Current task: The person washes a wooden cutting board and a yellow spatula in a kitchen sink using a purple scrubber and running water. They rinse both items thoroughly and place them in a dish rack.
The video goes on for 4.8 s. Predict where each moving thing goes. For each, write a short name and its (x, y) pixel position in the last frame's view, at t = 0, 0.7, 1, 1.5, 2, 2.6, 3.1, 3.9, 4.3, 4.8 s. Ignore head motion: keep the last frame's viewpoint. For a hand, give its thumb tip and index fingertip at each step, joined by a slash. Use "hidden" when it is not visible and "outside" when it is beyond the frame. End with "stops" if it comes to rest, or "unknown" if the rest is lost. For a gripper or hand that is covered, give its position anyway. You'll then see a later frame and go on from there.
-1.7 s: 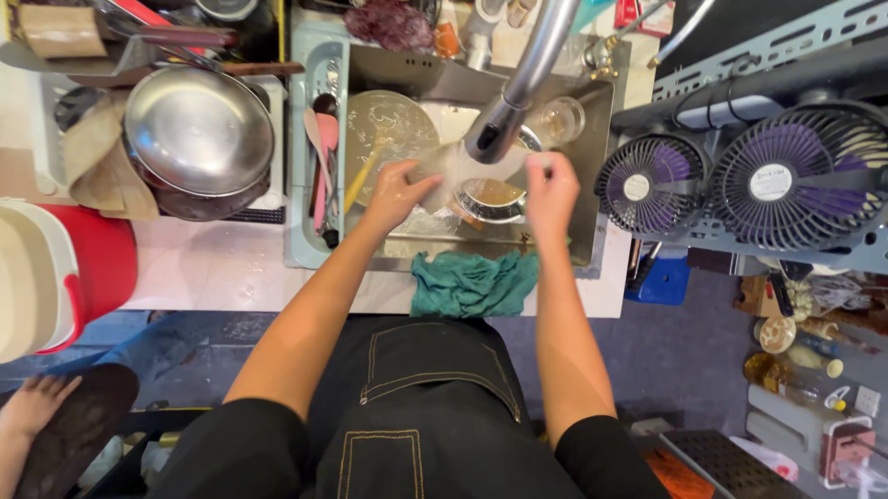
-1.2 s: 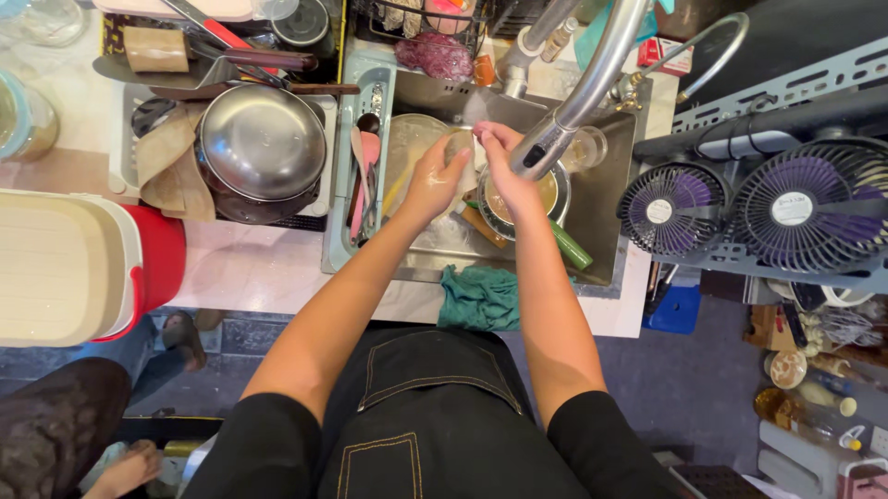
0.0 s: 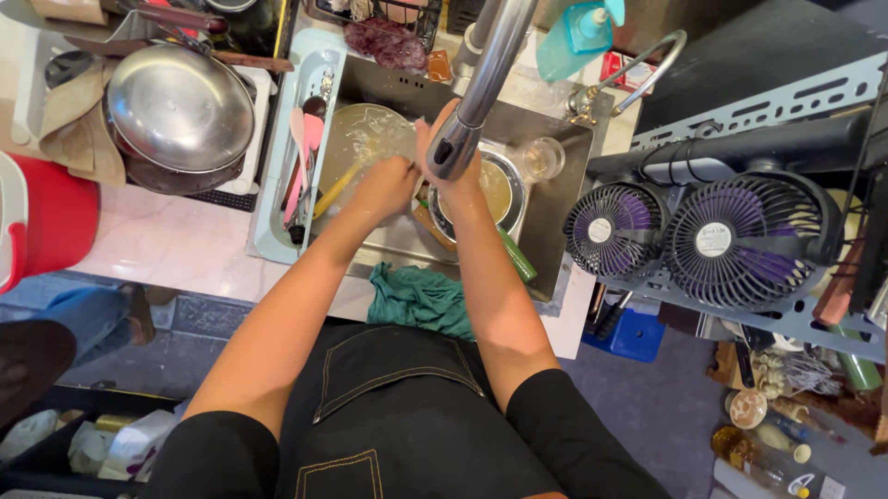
small white wrapper: hidden hidden hidden hidden hidden hidden hidden hidden (410, 232) (433, 213)
left hand: (418, 169)/(412, 177) (357, 195)/(356, 193) (281, 170)/(278, 166) outside outside (110, 96)/(106, 69) (259, 293)/(263, 279) (298, 241)/(295, 232) (292, 212)/(300, 202) unknown
right hand: (419, 124)/(455, 99) (501, 102)/(513, 83) (418, 167)/(429, 145) (240, 70)/(242, 66) outside (387, 223)/(396, 210) (338, 261)/(323, 231) (385, 245)/(388, 241) (407, 219)/(405, 217) (429, 201)/(430, 199)

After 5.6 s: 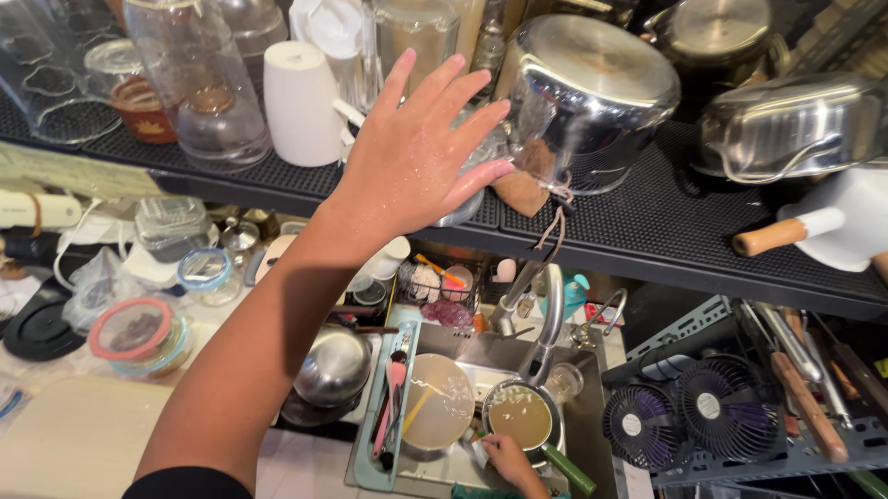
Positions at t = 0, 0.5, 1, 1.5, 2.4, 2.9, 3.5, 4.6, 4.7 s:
teal cleaning cloth: (486, 493) (486, 493) (486, 493) (486, 493) (486, 493) outside outside outside outside
small white wrapper: (480, 452) (470, 457) outside outside hidden hidden hidden hidden hidden
left hand: (507, 170)/(498, 108) (428, 433)/(422, 413) outside outside outside outside outside (509, 375)/(505, 347) (505, 367)/(504, 349)
right hand: (477, 439)/(474, 437) (480, 449)/(474, 449) (485, 494)/(483, 486) outside outside outside outside outside outside

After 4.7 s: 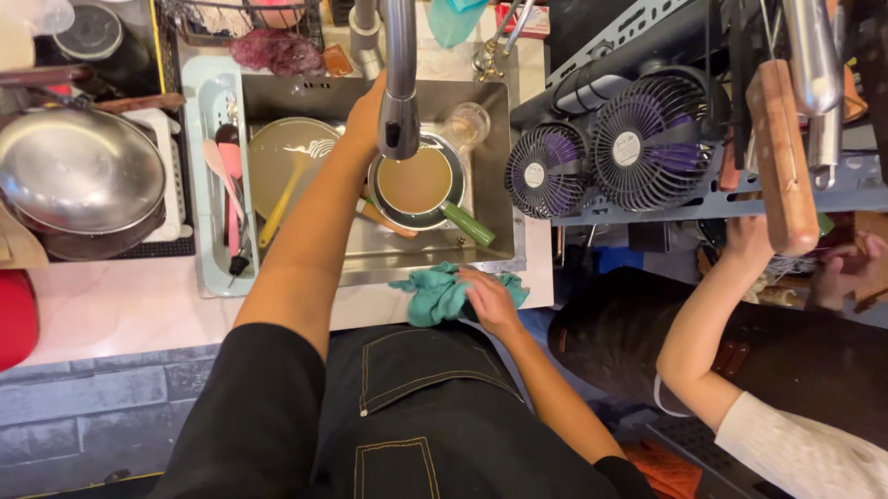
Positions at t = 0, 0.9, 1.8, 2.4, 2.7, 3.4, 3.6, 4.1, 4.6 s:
teal cleaning cloth: (455, 295) (442, 302) (362, 308) (400, 316) stops
yellow spatula: (282, 204) (282, 204) (282, 204) (282, 204) (301, 181) (330, 199) (335, 221) stops
left hand: (399, 97)/(397, 72) (377, 228)/(382, 223) (317, 252)/(321, 240) (370, 191)/(372, 179) (317, 210)/(295, 188) (342, 226)/(319, 215) (345, 228)/(322, 220) (337, 239)/(325, 228) (343, 241)/(344, 246)
right hand: (468, 292)/(461, 280) (419, 281)/(431, 276) (307, 343)/(289, 329) (423, 227)/(419, 213) (363, 152)/(355, 148) (378, 200)/(370, 200) (378, 214)/(369, 215) (376, 233)/(368, 234) (339, 230)/(334, 240)

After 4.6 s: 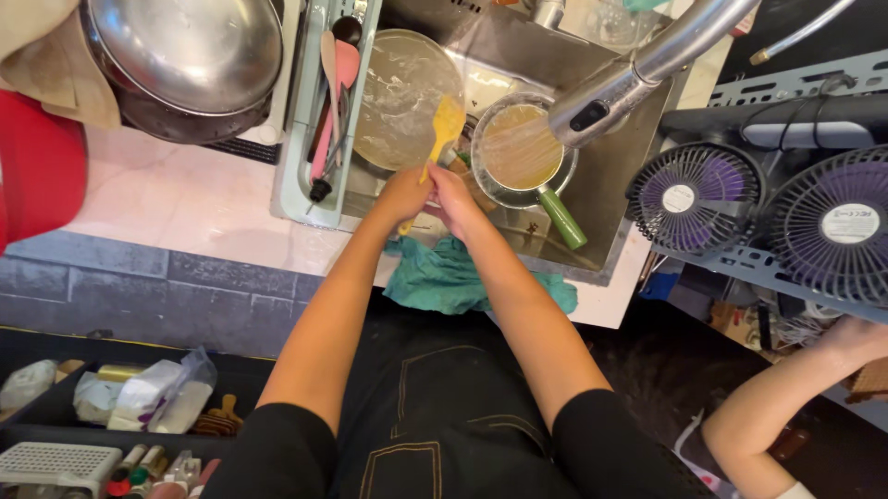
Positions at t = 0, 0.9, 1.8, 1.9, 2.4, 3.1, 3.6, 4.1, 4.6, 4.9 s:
yellow spatula: (434, 152) (482, 184) (509, 194) (509, 196) (510, 194) (495, 191) (486, 186) (466, 182) (486, 175) (474, 165)
left hand: (433, 178)/(429, 181) (473, 214)/(468, 231) (492, 218)/(478, 234) (493, 222)/(479, 235) (489, 225)/(475, 223) (468, 228)/(459, 241) (466, 224)/(464, 238) (454, 211)/(459, 230) (480, 206)/(485, 218) (468, 227)/(463, 218)
right hand: (436, 166)/(424, 173) (492, 137)/(483, 135) (514, 141)/(503, 139) (520, 137)/(510, 137) (526, 124)/(514, 123) (542, 152)/(527, 141) (518, 115)/(511, 103) (592, 115)/(532, 101) (498, 156)/(477, 158) (467, 178)/(466, 159)

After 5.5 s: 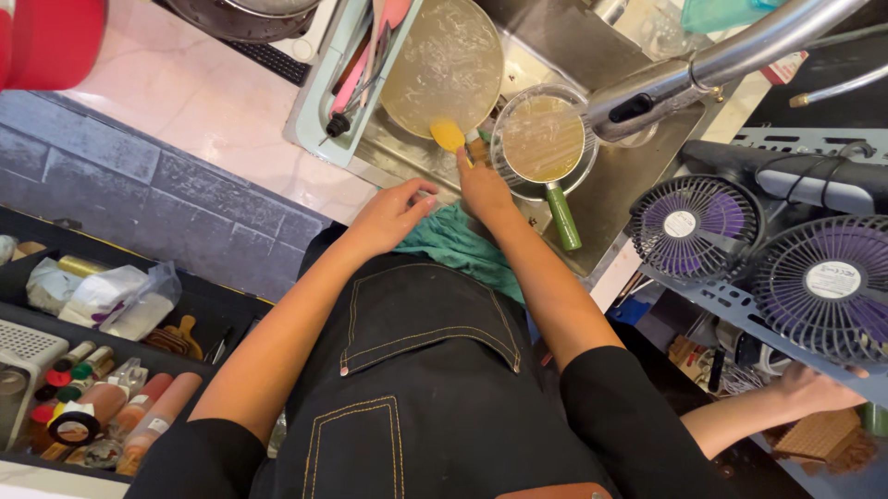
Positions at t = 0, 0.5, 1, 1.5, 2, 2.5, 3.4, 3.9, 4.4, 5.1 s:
yellow spatula: (462, 155) (488, 166) (479, 157) (445, 108) (475, 131) (474, 94) (491, 124) (459, 121) stops
left hand: (433, 202)/(433, 192) (441, 192)/(443, 183) (437, 192)/(441, 184) (426, 195)/(426, 184) (421, 198)/(423, 187) (401, 209)/(405, 199) (380, 208)/(387, 198) (482, 178)/(491, 153) (582, 123)/(578, 123) (569, 108)/(571, 97)
right hand: (473, 180)/(464, 148) (496, 190)/(488, 160) (483, 178)/(481, 157) (459, 123)/(460, 124) (477, 142)/(485, 146) (476, 116)/(479, 95) (484, 148)/(487, 147) (562, 106)/(532, 81) (574, 128)/(548, 110) (580, 116)/(553, 96)

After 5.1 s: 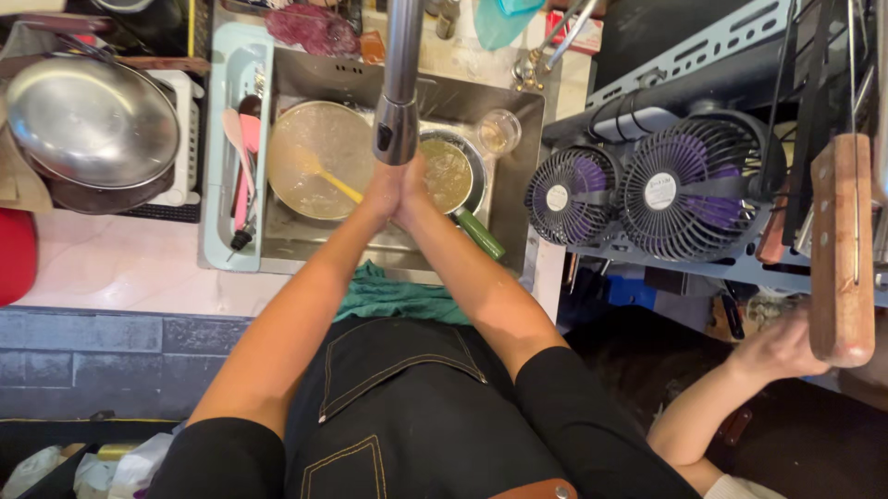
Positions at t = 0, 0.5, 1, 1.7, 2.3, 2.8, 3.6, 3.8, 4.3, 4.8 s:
left hand: (390, 147)/(397, 137) (411, 154)/(410, 142) (426, 174)/(407, 135) (387, 180)/(380, 152) (415, 190)/(388, 178) (399, 157)/(403, 171) (395, 146)/(394, 126) (395, 141)/(406, 137) (402, 151)/(410, 150) (361, 182)/(371, 180)
right hand: (399, 150)/(378, 144) (401, 141)/(380, 141) (402, 120)/(375, 113) (382, 155)/(340, 143) (375, 153)/(329, 158) (383, 167)/(377, 167) (391, 171)/(379, 167) (390, 150)/(374, 160) (396, 158)/(376, 163) (365, 147)/(369, 136)

